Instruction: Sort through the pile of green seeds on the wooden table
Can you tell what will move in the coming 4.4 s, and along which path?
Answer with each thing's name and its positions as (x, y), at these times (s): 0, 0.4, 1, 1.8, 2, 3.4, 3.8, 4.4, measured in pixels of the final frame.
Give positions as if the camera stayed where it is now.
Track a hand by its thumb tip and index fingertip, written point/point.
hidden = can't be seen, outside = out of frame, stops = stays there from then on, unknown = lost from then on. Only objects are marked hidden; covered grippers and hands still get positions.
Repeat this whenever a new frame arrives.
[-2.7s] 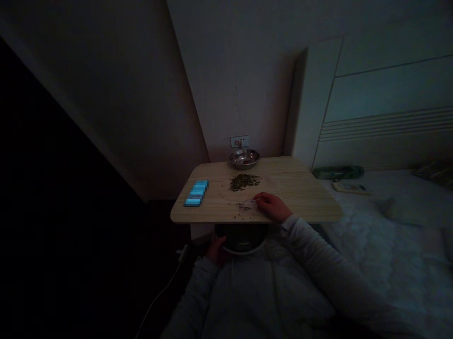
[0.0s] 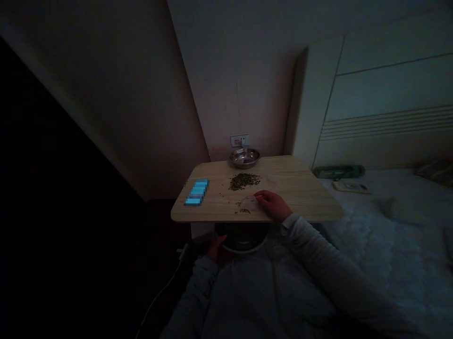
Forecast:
clear plastic scraper: (249, 202) (249, 203) (242, 204) (238, 209) (240, 206) (261, 196) stops
right hand: (256, 198)/(252, 198) (255, 199)/(252, 199) (247, 200)/(245, 200) (244, 205)/(241, 205) (245, 204)/(242, 202) (267, 192)/(265, 193) (269, 191)/(266, 191) (268, 194)/(264, 194)

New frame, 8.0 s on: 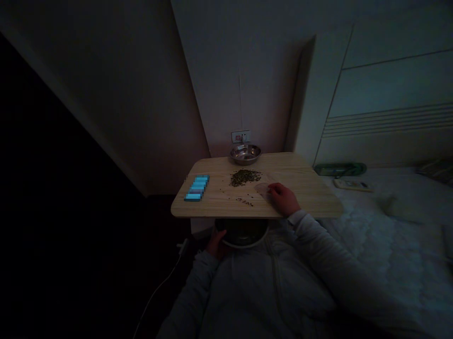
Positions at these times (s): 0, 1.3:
clear plastic scraper: (263, 189) (257, 197)
right hand: (270, 190)/(266, 188) (268, 199)/(262, 198)

